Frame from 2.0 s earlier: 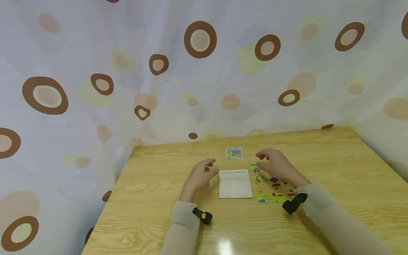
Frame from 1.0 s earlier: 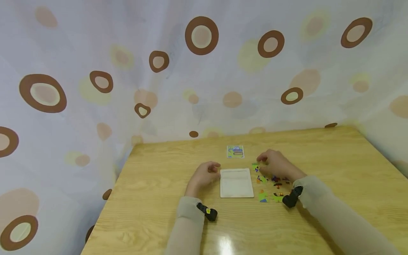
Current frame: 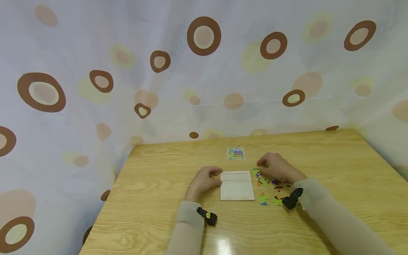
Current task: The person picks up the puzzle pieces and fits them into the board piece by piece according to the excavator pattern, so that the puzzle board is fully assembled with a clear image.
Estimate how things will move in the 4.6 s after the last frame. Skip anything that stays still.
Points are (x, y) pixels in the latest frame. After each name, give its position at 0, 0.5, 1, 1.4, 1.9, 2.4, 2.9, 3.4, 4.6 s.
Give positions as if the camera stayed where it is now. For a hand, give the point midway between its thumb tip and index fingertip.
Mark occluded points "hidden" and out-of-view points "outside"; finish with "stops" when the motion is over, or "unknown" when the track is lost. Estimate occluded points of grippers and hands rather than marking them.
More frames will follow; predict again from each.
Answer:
green corner puzzle piece with black circle: (256, 171) (256, 172) (255, 170) (248, 170) (238, 172) (231, 176) (227, 178) stops
right hand: (260, 165) (261, 168) (260, 166) (253, 166) (244, 169) (237, 173) (233, 175) (233, 175) (236, 171)

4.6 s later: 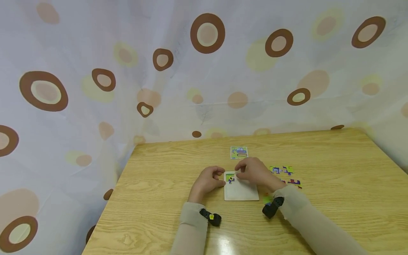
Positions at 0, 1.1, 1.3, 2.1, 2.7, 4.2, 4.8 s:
green and blue puzzle piece with cab window: (275, 170) (275, 170) (275, 170) (274, 170) (265, 168) (240, 175) (240, 177)
right hand: (239, 171) (267, 164) (270, 164) (274, 166) (265, 166) (243, 173) (241, 175)

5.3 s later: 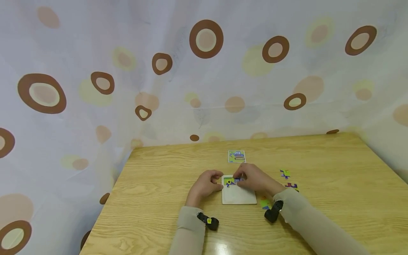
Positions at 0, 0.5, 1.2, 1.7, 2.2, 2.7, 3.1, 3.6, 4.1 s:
right hand: (238, 179) (238, 179) (258, 171) (273, 168) (285, 168) (290, 169) (289, 171) (289, 172) (286, 171)

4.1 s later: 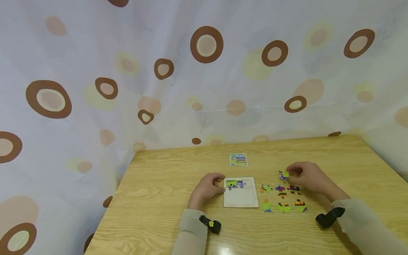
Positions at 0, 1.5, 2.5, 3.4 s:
green and purple corner puzzle piece: (284, 176) (250, 183) stops
right hand: (288, 173) (255, 180) (248, 182) (247, 183)

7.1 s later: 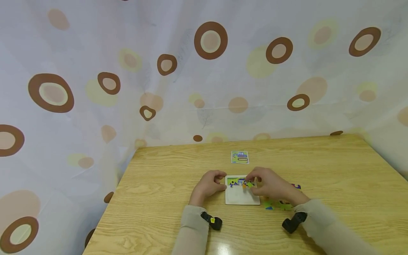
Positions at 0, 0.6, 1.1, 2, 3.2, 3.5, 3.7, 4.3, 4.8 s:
green and orange puzzle piece: (248, 186) (237, 188) (234, 189) stops
right hand: (251, 183) (240, 185) (236, 187) (236, 187) (235, 186) (234, 187) (235, 188) (237, 188) (242, 184)

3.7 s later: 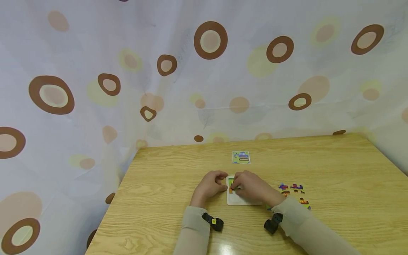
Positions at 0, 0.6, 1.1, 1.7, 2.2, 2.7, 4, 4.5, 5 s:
purple and red puzzle piece: (284, 188) (284, 188) (284, 188) (284, 188) (284, 188) (284, 188) (276, 186) (264, 186) (249, 187)
right hand: (237, 188) (239, 189) (243, 184) (256, 180) (271, 179) (280, 182) (276, 183) (264, 184) (251, 186)

